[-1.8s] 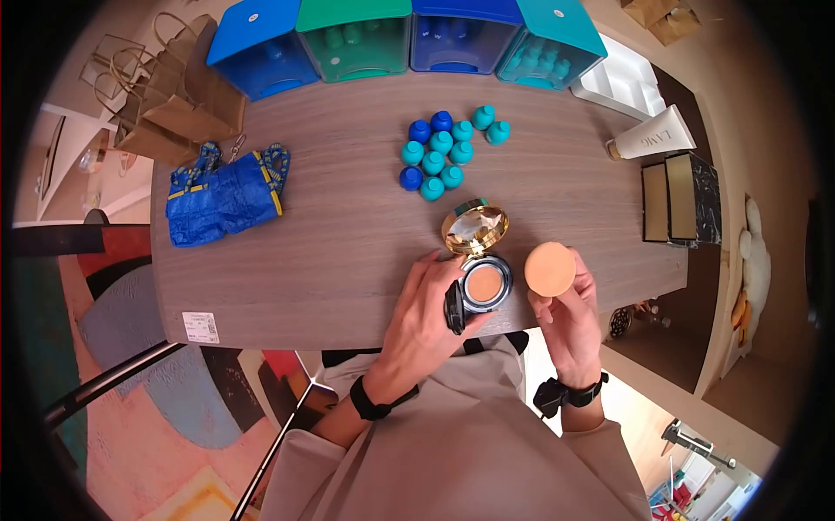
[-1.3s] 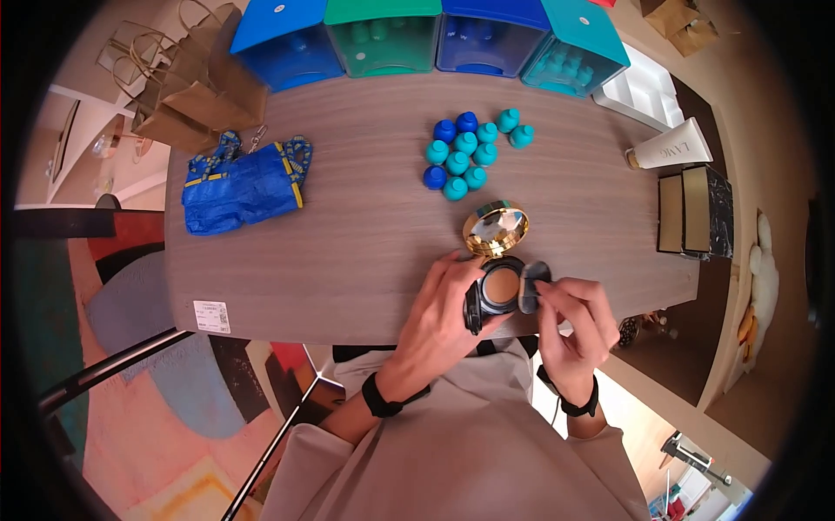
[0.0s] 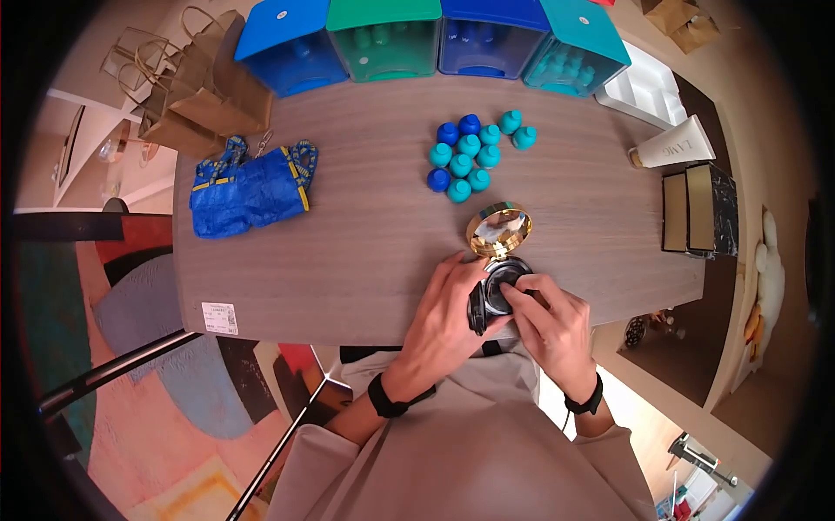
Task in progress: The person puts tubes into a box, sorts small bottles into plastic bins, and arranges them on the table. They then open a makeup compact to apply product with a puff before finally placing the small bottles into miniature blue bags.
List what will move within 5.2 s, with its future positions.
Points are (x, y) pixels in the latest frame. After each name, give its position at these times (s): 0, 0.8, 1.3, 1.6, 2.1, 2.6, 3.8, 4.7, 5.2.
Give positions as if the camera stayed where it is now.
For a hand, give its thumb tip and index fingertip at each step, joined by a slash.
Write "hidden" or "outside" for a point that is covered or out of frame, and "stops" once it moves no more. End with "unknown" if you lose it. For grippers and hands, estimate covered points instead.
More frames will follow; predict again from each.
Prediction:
gold and black makeup compact: (502, 276) (503, 276) (501, 275) (504, 276) (511, 281) (509, 281) (518, 286) (508, 281) (507, 281)
round beige and black makeup puff: (505, 289) (504, 290) (503, 290) (507, 290) (512, 292) (513, 292) (602, 270) (589, 279) (549, 308)
left hand: (501, 313)/(485, 264) (497, 313)/(485, 268) (497, 314)/(487, 267) (498, 315)/(489, 264) (505, 323)/(495, 264) (505, 321)/(495, 268) (532, 336)/(539, 265) (517, 313)/(531, 265) (517, 326)/(502, 262)
right hand: (515, 310)/(509, 289) (516, 305)/(508, 286) (517, 300)/(512, 285) (526, 304)/(514, 285) (533, 317)/(520, 301) (528, 319)/(525, 309) (598, 281)/(603, 270) (587, 286)/(596, 276) (555, 308)/(558, 300)

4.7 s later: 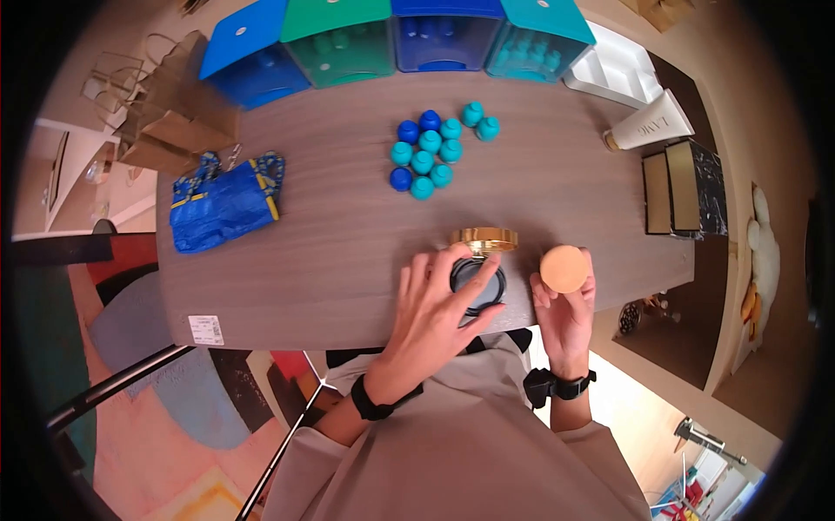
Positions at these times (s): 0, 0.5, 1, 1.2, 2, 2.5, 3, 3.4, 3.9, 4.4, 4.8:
round beige and black makeup puff: (564, 268) (520, 302) (476, 286) (476, 286) (475, 285) (475, 285) (476, 285) (477, 284) (478, 289) hidden hidden
left hand: (492, 308)/(500, 258) (492, 322)/(468, 258) (469, 316)/(444, 247) (468, 315)/(444, 248) (470, 316)/(444, 247) (471, 315)/(444, 245) (470, 317)/(459, 254) (474, 315)/(437, 236) (475, 315)/(473, 230) (483, 311)/(488, 265) (486, 309)/(480, 271)
right hand: (562, 277)/(572, 266) (526, 301)/(528, 293) (491, 313)/(484, 293) (492, 311)/(478, 292) (483, 315)/(475, 290) (478, 336)/(473, 292) (484, 326)/(484, 283) (492, 325)/(488, 284) (483, 314)/(501, 237) (502, 296)/(502, 265) (495, 304)/(504, 272)

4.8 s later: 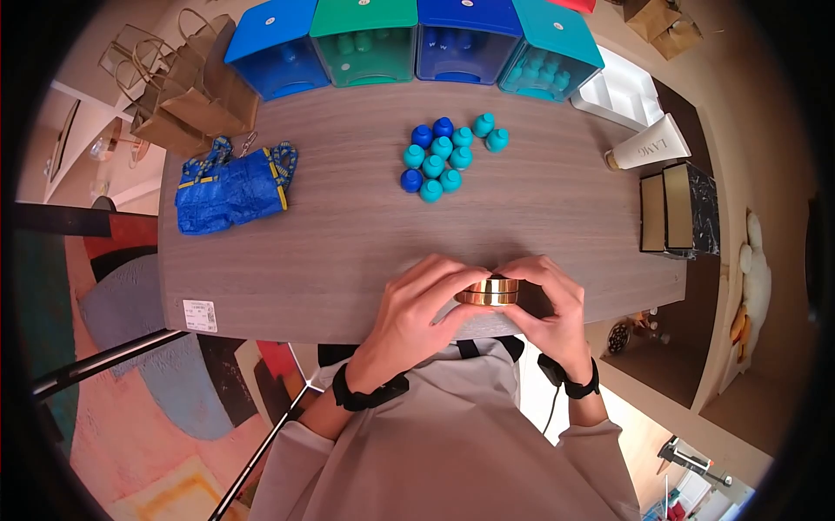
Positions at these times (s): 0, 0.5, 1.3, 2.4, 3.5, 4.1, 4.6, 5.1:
gold and black makeup compact: (488, 288) (550, 225) (525, 211) (525, 211) (525, 211) (525, 211) (520, 222) (537, 209)
left hand: (486, 311)/(484, 272) (466, 304)/(459, 251) (461, 293)/(455, 249) (424, 268)/(384, 309) stops
right hand: (495, 307)/(506, 275) (580, 250)/(560, 226) (575, 221)/(596, 181) (563, 304)/(584, 248) (557, 307)/(595, 229) (571, 281)/(567, 198) (548, 241)/(528, 223) (561, 227)/(546, 207)

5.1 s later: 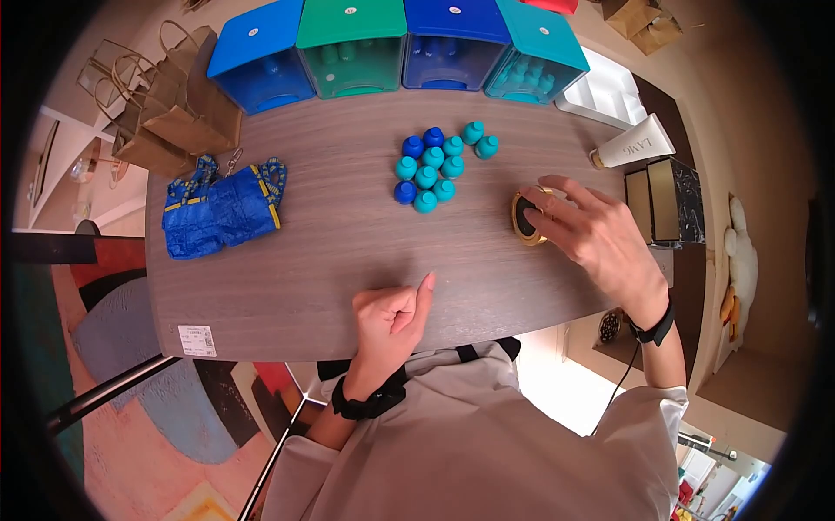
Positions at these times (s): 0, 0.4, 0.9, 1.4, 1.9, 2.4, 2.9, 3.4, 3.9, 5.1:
gold and black makeup compact: (534, 216) (542, 206) (552, 226) (492, 235) (473, 276) (428, 299) (547, 203) (540, 217) stops
right hand: (555, 232)/(540, 213) (565, 221)/(554, 206) (578, 233)/(603, 176) (486, 257)/(491, 198) (478, 304)/(460, 239) (470, 308)/(441, 292) (569, 215)/(554, 197) (589, 213)/(609, 183) (547, 294)/(591, 241) (557, 301)/(598, 266)

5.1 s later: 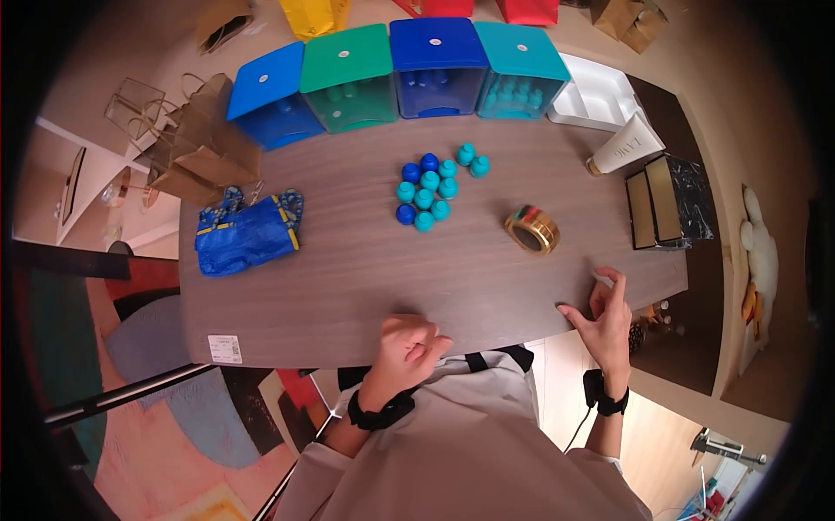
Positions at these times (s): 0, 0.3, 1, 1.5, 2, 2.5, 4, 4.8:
gold and black makeup compact: (532, 229) (532, 229) (532, 229) (532, 229) (532, 229) (532, 229) (534, 193) (528, 202)
miniature blue bag with yellow trim: (265, 228) (265, 228) (265, 228) (262, 224) (243, 236) (369, 315) (353, 269) (358, 269)
left hand: (450, 330)/(407, 353) (432, 315)/(397, 346) (287, 266)/(260, 186) (285, 251)/(263, 181) (276, 254)/(220, 182) (404, 330)/(354, 275) (396, 283)/(350, 227) (398, 280)/(352, 228)
right hand: (561, 310)/(600, 272) (564, 307)/(599, 275) (563, 307)/(599, 274) (561, 309)/(595, 273) (562, 309)/(596, 273) (537, 324)/(572, 286) (514, 217)/(534, 164) (511, 227)/(557, 169)

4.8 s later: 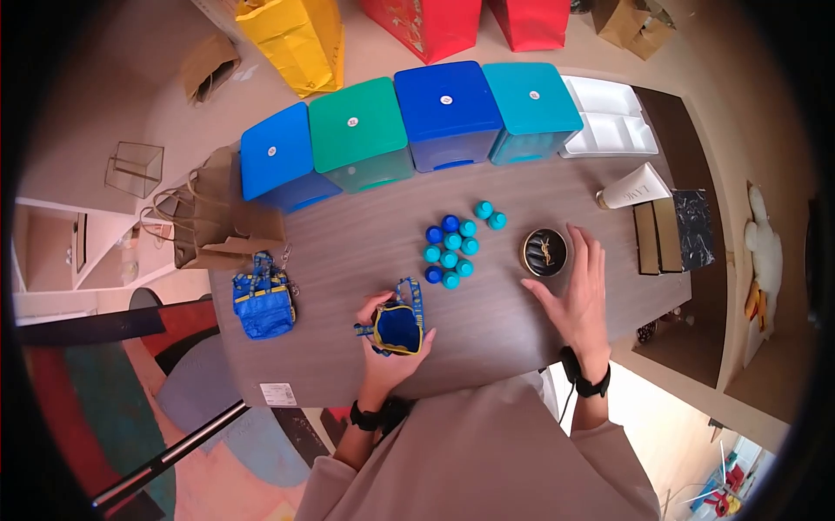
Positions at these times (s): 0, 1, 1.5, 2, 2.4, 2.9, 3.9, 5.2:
miniature blue bag with yellow trim: (397, 328) (402, 326) (405, 327) (406, 328) (402, 328) (383, 329) (341, 331) (371, 359)
small teal bottle: (465, 268) (495, 281) (413, 327) (411, 331) (410, 331) hidden hidden hidden
small teal bottle: (450, 279) (450, 279) (452, 282) (480, 319) (404, 314) hidden hidden hidden
small teal bottle: (470, 246) (470, 246) (470, 246) (470, 246) (469, 245) (537, 275) hidden hidden
right hand: (528, 281)/(569, 227) (483, 294)/(497, 261) (448, 301)/(441, 284) (453, 341)/(466, 305) (464, 264)/(458, 244) (517, 291)/(520, 269) (497, 324)/(498, 312) (353, 422)/(339, 412)

